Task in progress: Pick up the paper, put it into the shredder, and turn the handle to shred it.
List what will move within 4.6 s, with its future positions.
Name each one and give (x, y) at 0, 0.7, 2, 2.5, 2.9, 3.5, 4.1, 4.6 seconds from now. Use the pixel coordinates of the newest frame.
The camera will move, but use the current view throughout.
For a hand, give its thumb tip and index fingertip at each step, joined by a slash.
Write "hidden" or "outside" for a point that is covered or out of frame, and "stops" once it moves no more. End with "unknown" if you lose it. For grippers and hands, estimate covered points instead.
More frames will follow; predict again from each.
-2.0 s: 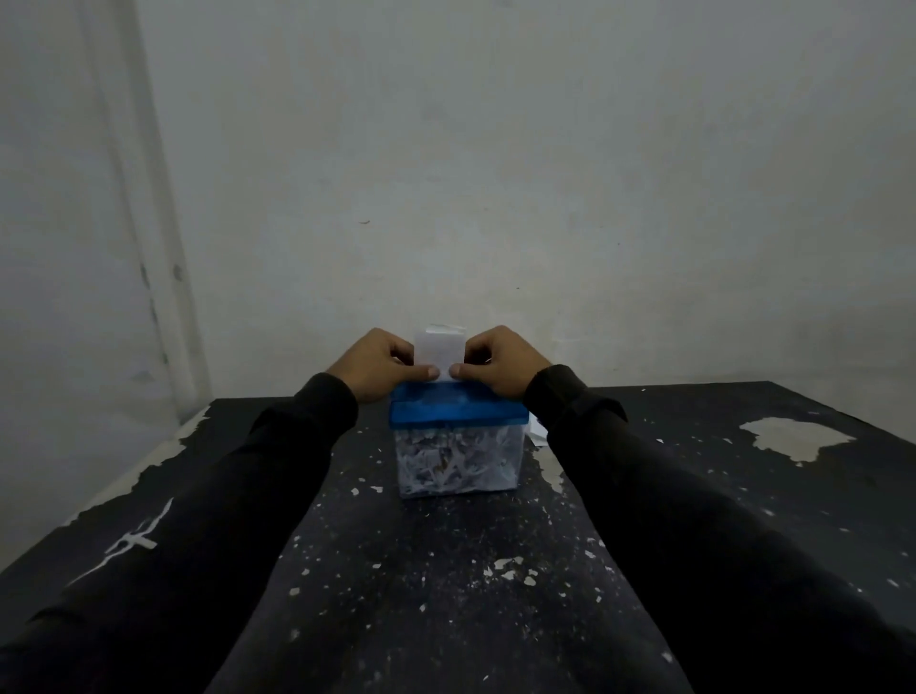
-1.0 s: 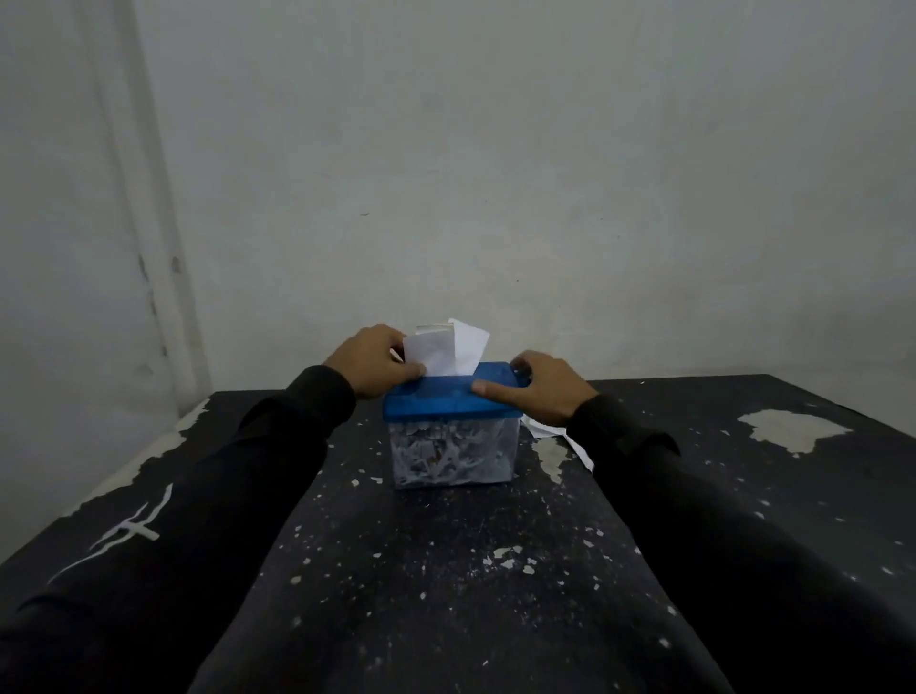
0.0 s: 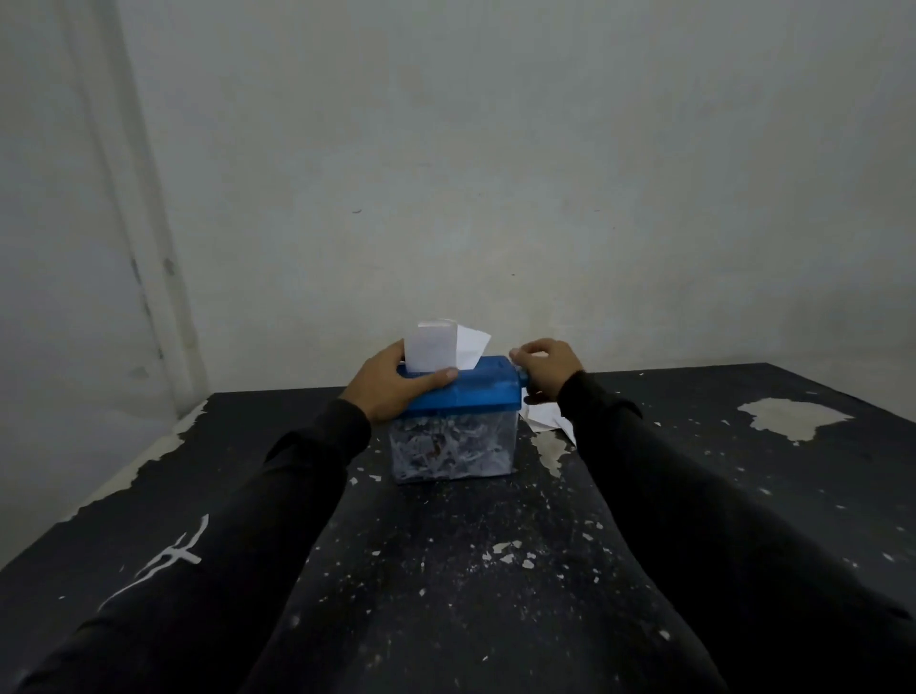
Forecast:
white paper with fringed end: (472, 346) (472, 346) (472, 346) (450, 318) (442, 330) (469, 341) (479, 342) (479, 342)
left hand: (455, 376)/(432, 349) (462, 389)/(438, 347) (453, 370)/(434, 348) (427, 356)/(431, 359) (419, 362)/(431, 348) (421, 364)/(433, 341) (426, 362)/(432, 344) (436, 362)/(431, 345)
right hand: (513, 350)/(518, 362) (529, 346)/(535, 357) (495, 326)/(501, 340) (455, 348)/(464, 357) (448, 358)/(454, 359) (471, 344)/(482, 341) (502, 387)/(517, 370) (496, 398)/(536, 416)

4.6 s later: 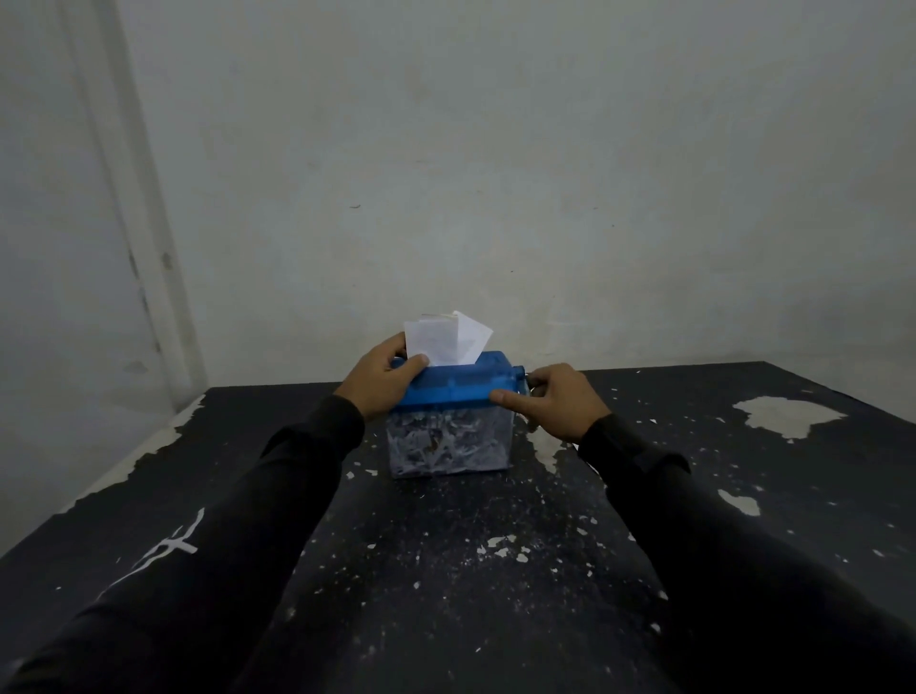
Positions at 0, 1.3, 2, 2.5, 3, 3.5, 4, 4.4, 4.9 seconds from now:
small square white paper: (431, 341) (438, 343) (438, 343) (441, 345) (471, 309) (492, 303) (487, 308) stops
white paper with fringed end: (474, 336) (474, 336) (474, 336) (441, 319) (454, 354) (454, 340) (438, 326) (434, 325) (396, 303)
left hand: (433, 357)/(429, 341) (454, 379)/(446, 355) (453, 385)/(449, 363) (427, 352)/(419, 358) (435, 341)/(434, 349) (435, 344)/(433, 356) (417, 339)/(417, 350) (414, 335)/(413, 345) (384, 309)/(389, 316)
right hand: (492, 394)/(532, 412) (524, 374)/(520, 398) (520, 351)/(521, 366) (448, 355)/(458, 358) (477, 319)/(477, 313) (499, 315)/(500, 312) (491, 319)/(494, 310) (493, 323)/(492, 329) (496, 323)/(494, 331)

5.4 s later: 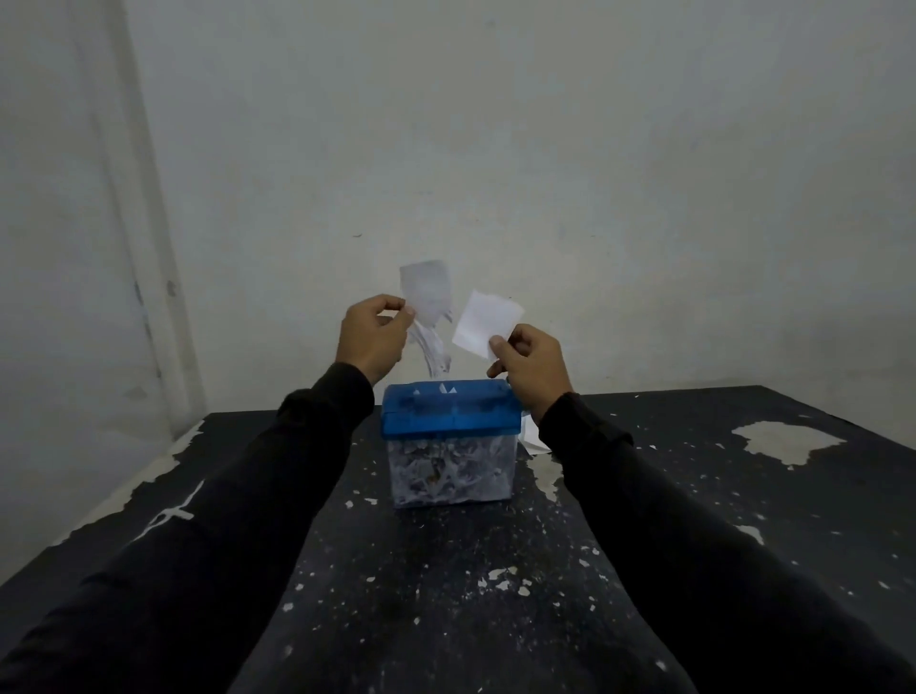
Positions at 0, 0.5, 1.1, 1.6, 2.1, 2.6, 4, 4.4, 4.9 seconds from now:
shredder crank handle: hidden hidden hidden hidden hidden hidden (523, 383) (520, 398) (532, 417)
small square white paper: (487, 325) (472, 326) (433, 356) (434, 368) (431, 368) (433, 368) (435, 384) stops
white paper with fringed end: (426, 301) (438, 335) (417, 303) (427, 319) (424, 324) (417, 328) (431, 371) stops
left hand: (410, 309)/(412, 316) (424, 322)/(431, 324) (428, 367)/(403, 323) (429, 377)/(427, 374) (423, 380)/(424, 366) (424, 382)/(422, 376) (453, 403)/(444, 384) (464, 411)/(446, 393) (454, 409)/(428, 407)
right hand: (496, 340)/(506, 357) (481, 335)/(481, 342) (445, 369)/(457, 343) (443, 377)/(453, 376) (442, 379)/(460, 389) (474, 406)/(512, 415) (516, 352)/(524, 379) (513, 377)/(517, 402) (549, 413)/(539, 435)

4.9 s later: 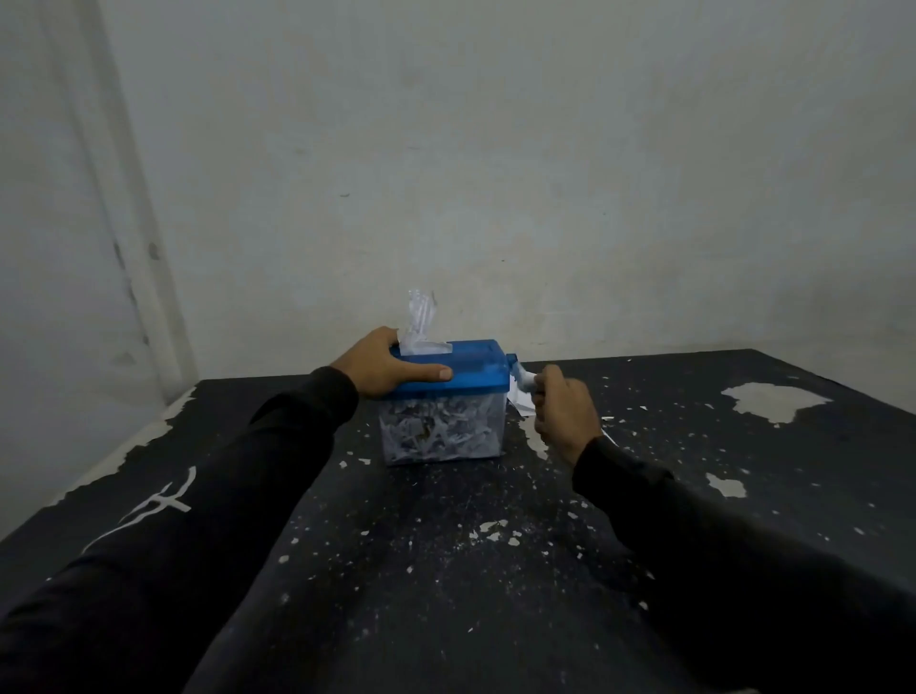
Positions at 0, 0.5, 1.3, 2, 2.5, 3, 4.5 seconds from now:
shredder crank handle: (524, 376) (509, 337) (514, 332) (526, 389) stops
long white paper strips: (581, 432) (581, 432) (581, 432) (581, 432) (587, 426) (587, 422) (580, 371)
left hand: (446, 369)/(419, 368) (454, 366)/(416, 367) (448, 370)/(433, 352) (451, 366)/(430, 352) (447, 370)/(436, 358) (447, 368)/(430, 352) (441, 346)/(420, 331)
right hand: (541, 372)/(531, 394) (505, 305)/(511, 328) (518, 308)/(524, 332) (534, 370)/(535, 400) (571, 434)/(608, 433) (578, 434)/(610, 408) (582, 374)/(579, 370)

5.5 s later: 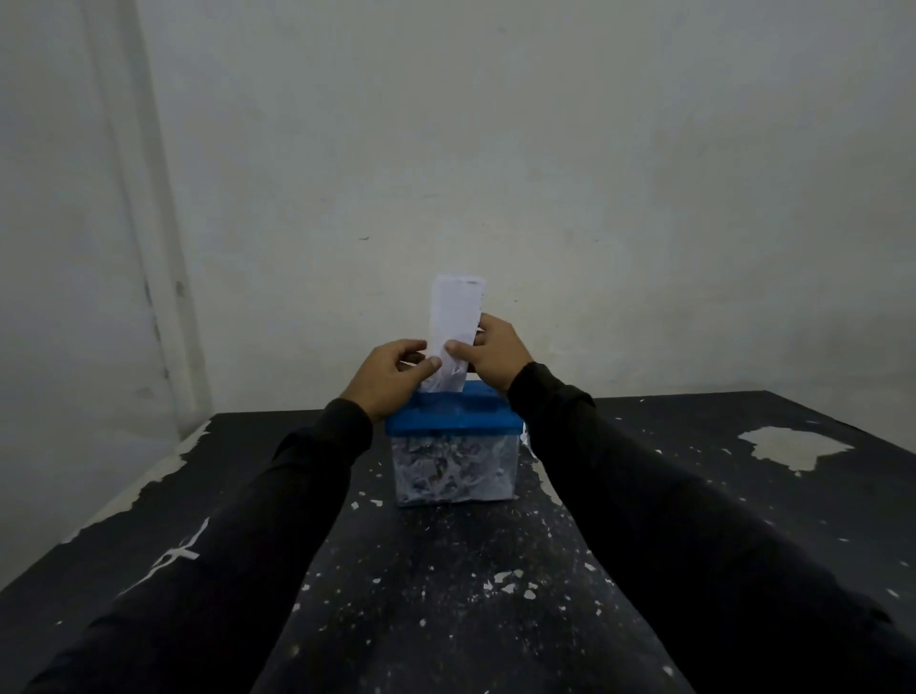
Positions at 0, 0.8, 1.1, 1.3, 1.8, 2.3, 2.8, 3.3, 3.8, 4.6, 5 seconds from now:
shredder crank handle: (538, 434) (538, 434) (539, 423) (539, 415) (540, 387) (534, 362) stops
long white paper strips: (454, 329) (444, 335) (443, 339) (441, 338) (445, 339) (435, 327) (438, 325) (455, 308) (474, 312) (446, 330) (438, 324)
left hand: (438, 362)/(433, 358) (428, 372)/(409, 392) (427, 375)/(407, 394) (427, 377)/(414, 394) (430, 377)/(416, 394) (425, 361)/(428, 358) (429, 342)/(434, 348) (437, 341)/(438, 337) (445, 386)/(435, 376) (436, 378)/(430, 389) (431, 373)/(424, 396)
right hand: (450, 349)/(456, 331) (452, 350)/(464, 362) (487, 405)/(503, 381) (489, 404)/(511, 382) (536, 389)/(533, 398) (450, 357)/(464, 339) (443, 345)/(438, 338) (461, 321)/(458, 316) (475, 327)/(473, 318) (448, 349)/(449, 338) (446, 359)/(444, 347)

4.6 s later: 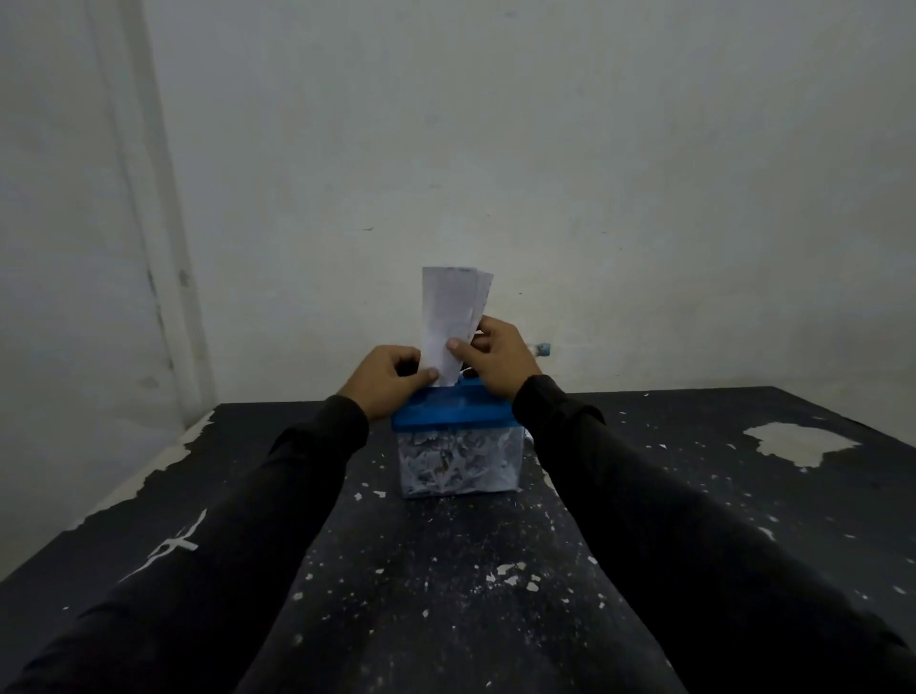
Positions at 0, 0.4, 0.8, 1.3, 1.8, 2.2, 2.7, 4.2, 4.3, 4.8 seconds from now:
long white paper strips: (451, 321) (442, 315) (435, 311) (375, 306) (396, 318) (423, 288) (442, 292) (447, 344) (448, 345) (462, 324)
left hand: (440, 370)/(434, 380) (435, 364)/(428, 387) (428, 350)/(431, 360) (368, 349)/(371, 329) (424, 381)/(414, 361) (413, 345)/(434, 343) (438, 319)/(446, 298) (434, 335)/(441, 335) (435, 335)/(442, 332) (447, 312)/(454, 321)
right hand: (452, 341)/(453, 329) (450, 350)/(448, 338) (443, 359)/(467, 340) (442, 413)/(460, 376) (436, 378)/(448, 370) (450, 320)/(466, 325) (443, 330)/(432, 314) (578, 440)/(590, 435) (568, 448)/(588, 437) (505, 310)/(505, 318)

